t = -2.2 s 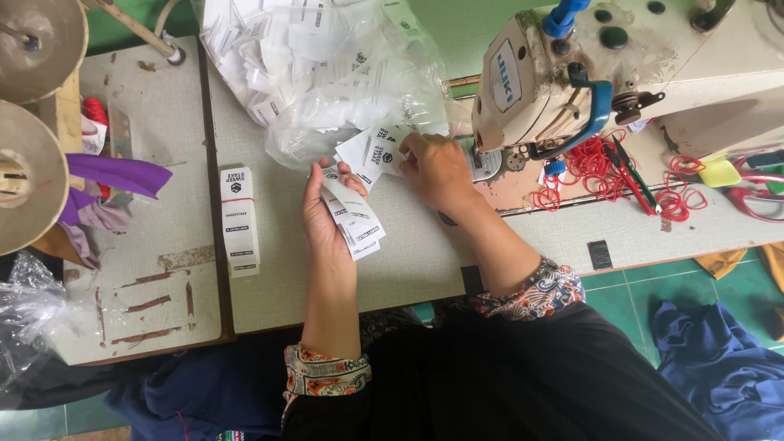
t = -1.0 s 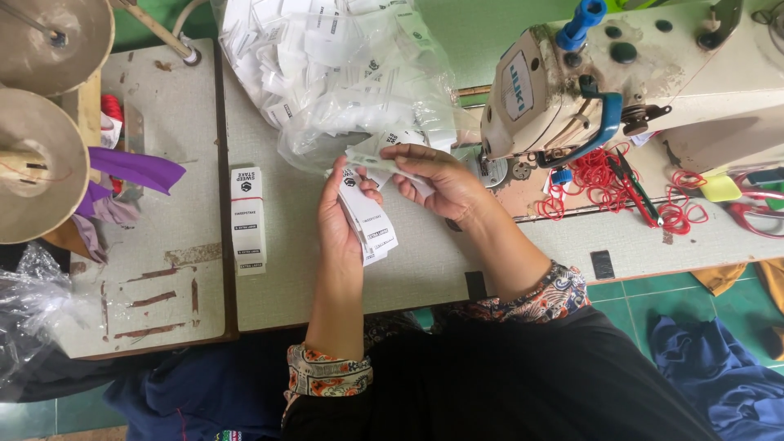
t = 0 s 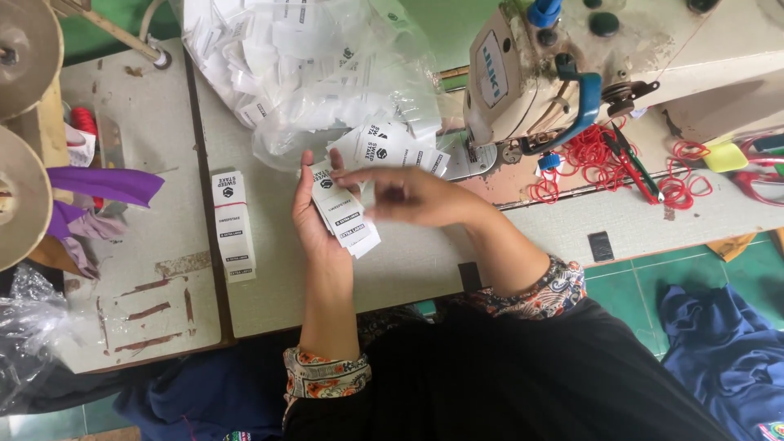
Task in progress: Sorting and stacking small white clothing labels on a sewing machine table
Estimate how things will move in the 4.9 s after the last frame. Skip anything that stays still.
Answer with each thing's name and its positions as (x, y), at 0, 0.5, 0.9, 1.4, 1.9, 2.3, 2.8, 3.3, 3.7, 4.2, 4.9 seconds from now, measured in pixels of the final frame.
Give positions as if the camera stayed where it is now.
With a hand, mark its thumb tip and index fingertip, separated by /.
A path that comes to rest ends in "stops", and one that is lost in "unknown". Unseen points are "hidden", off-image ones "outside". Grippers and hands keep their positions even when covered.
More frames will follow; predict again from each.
white printed clothing label: (402, 157) (396, 154) (390, 156) (382, 152) (340, 197) hidden hidden hidden hidden hidden hidden
white printed clothing label: hidden hidden hidden hidden (392, 153) (392, 153) (385, 156) (367, 150) (352, 176) (344, 203) hidden
left hand: (304, 166)/(310, 155) (307, 167)/(316, 162) (310, 167)/(311, 156) (310, 165)/(319, 156) (299, 163)/(313, 154) (319, 159)/(324, 154) (315, 166)/(322, 157) (324, 165)/(327, 161) (310, 160)/(317, 151) (314, 169)/(308, 158) (319, 166)/(320, 156)
right hand: (366, 215)/(342, 180) (402, 170)/(397, 141) (400, 166)/(396, 139) (397, 157)/(387, 138) (361, 199)/(344, 186) (364, 207)/(342, 191) (400, 159)/(392, 138) (386, 151)/(385, 144) (373, 166)/(363, 159) (392, 148)/(388, 136) (390, 154)/(393, 138)

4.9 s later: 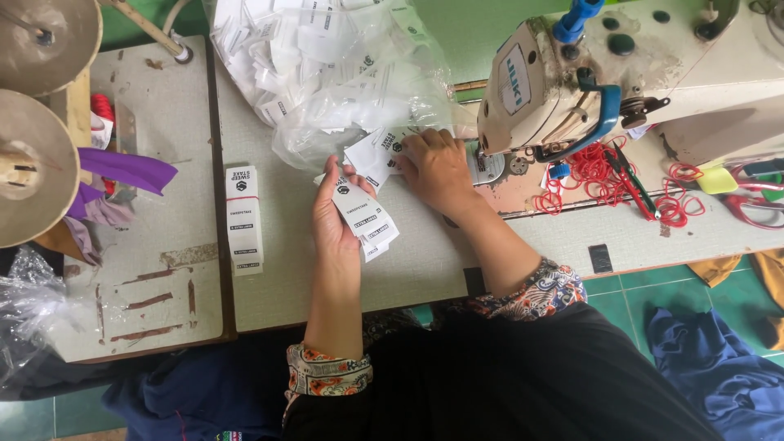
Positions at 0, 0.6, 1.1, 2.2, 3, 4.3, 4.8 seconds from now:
white printed clothing label: (397, 162) (373, 206) (368, 207) hidden hidden hidden hidden
white printed clothing label: hidden (406, 152) (406, 152) (395, 158) (378, 173) (353, 197) hidden
white printed clothing label: hidden hidden hidden hidden (404, 158) (393, 160) (373, 178)
left hand: (334, 166)/(335, 158) (351, 160)/(342, 151) (320, 163)/(333, 157) (329, 166)/(333, 153) (343, 159)/(341, 147) (324, 163)/(332, 153) (344, 160)/(342, 149)
right hand: (404, 159)/(407, 144) (373, 187)/(369, 190) (401, 159)/(400, 139) (405, 153)/(404, 153) (376, 192)/(380, 194) (406, 164)/(403, 160) (376, 183)/(373, 181)

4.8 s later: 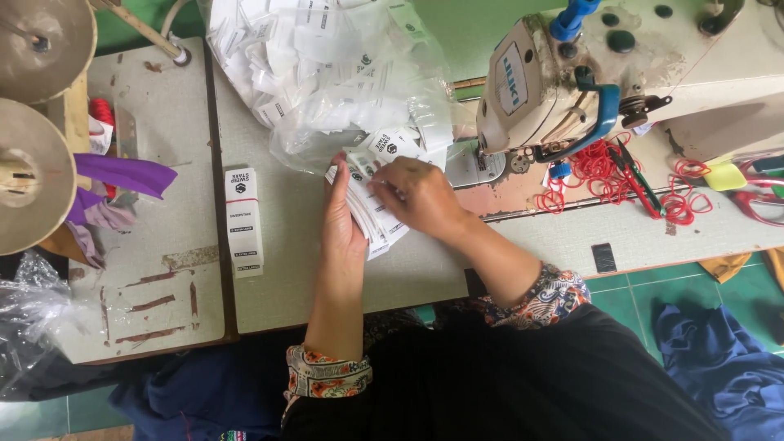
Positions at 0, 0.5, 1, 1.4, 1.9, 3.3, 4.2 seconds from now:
stack of white clothing labels: (370, 214) (351, 202) (354, 198) (350, 200) (353, 208) (368, 212) (350, 203)
white printed clothing label: (372, 179) (349, 196) hidden hidden hidden hidden hidden
white printed clothing label: hidden hidden (403, 153) (403, 153) (395, 151) (367, 198) (350, 201)
left hand: (344, 161)/(342, 149) (300, 169)/(315, 158) (327, 165)/(336, 159) (307, 166)/(319, 160) (305, 167)/(321, 157) (339, 162)/(333, 155) (317, 165)/(315, 151)
right hand: (376, 183)/(373, 181) (372, 244)/(356, 161) (370, 231)/(352, 185) (387, 236)/(352, 191) (397, 169)/(396, 143) (364, 183)/(364, 181) (418, 186)/(402, 169)

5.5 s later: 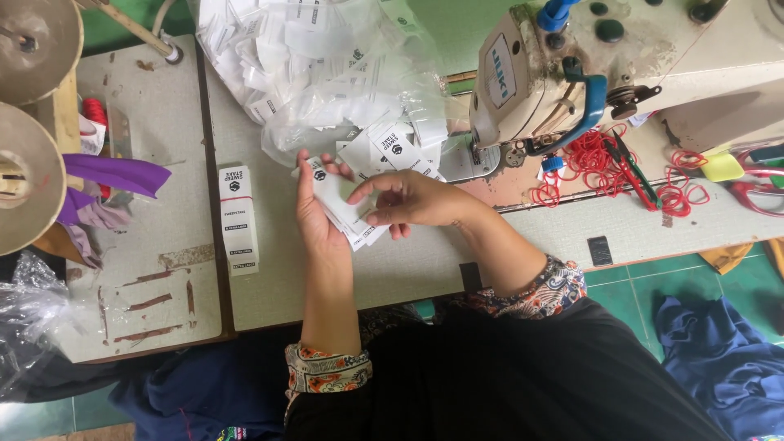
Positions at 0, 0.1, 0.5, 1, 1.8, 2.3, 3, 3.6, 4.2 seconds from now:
white printed clothing label: hidden hidden hidden hidden (371, 167) (378, 171) (383, 175) (385, 177) (391, 170)
left hand: (303, 162)/(306, 152) (295, 165)/(302, 155) (303, 163)/(309, 158) (307, 163)/(312, 160) (304, 162)/(309, 159) (309, 164)/(313, 161) (314, 162)/(315, 158) (320, 161)/(319, 157) (322, 159)/(325, 151)
right hand: (373, 226)/(355, 206) (366, 214)/(354, 200) (409, 154)/(419, 147) (410, 175)/(408, 145) (376, 174)/(372, 157) (383, 175)/(384, 155) (376, 168)/(360, 148) (373, 154)/(356, 146) (387, 150)/(383, 142)

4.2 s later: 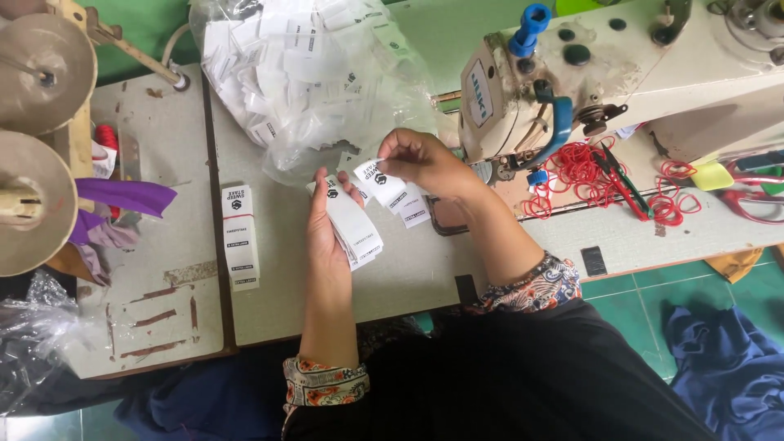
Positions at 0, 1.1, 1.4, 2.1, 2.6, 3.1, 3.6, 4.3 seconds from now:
white printed clothing label: (387, 186) (350, 218) hidden hidden hidden hidden hidden hidden
white printed clothing label: hidden (384, 178) (384, 178) (382, 181) (373, 195) (391, 186) (361, 222) (351, 223)
left hand: (322, 177)/(325, 169) (310, 179)/(316, 170) (322, 179)/(321, 170) (326, 181)/(323, 173) (348, 180)/(334, 173) (336, 177)/(327, 175) (333, 176)/(334, 168) (323, 190)/(312, 174)
right hand: (383, 167)/(378, 160) (380, 181)/(384, 160) (381, 184)/(383, 160) (379, 169)/(381, 161) (368, 185)/(365, 176) (384, 166)/(381, 159) (341, 194)/(341, 189) (377, 181)/(385, 160)

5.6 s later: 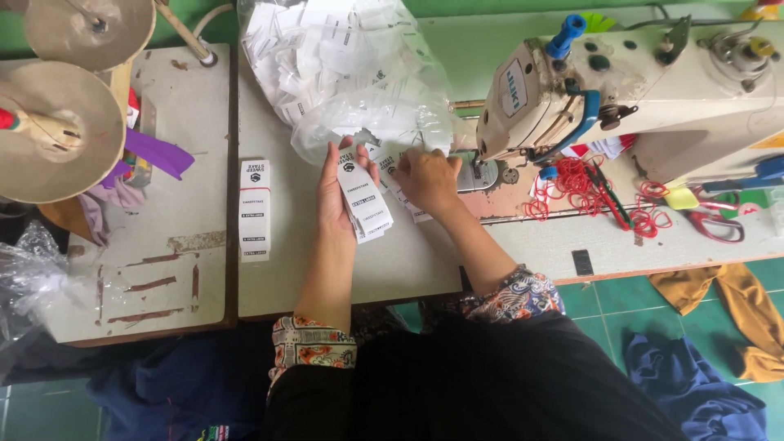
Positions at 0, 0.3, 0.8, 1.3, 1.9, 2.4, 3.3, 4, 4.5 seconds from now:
white printed clothing label: hidden (411, 170) (413, 157) (359, 168) (357, 171) hidden hidden hidden hidden
white printed clothing label: hidden hidden hidden hidden (405, 171) (407, 168) (359, 189) hidden hidden
left hand: (332, 143)/(349, 140) (326, 143)/(341, 139) (318, 138)/(341, 141) (321, 139)/(348, 134) (347, 157)/(335, 134) (331, 144)/(339, 143) (334, 146)/(331, 141) (323, 147)/(332, 139) (360, 158)/(350, 148)
right hand: (402, 176)/(404, 171) (402, 177)/(408, 162) (409, 158)/(409, 154) (366, 150)/(371, 142) (412, 159)/(412, 150) (407, 158)/(407, 156) (410, 168)/(411, 166) (421, 190)/(425, 173) (409, 164)/(411, 145)

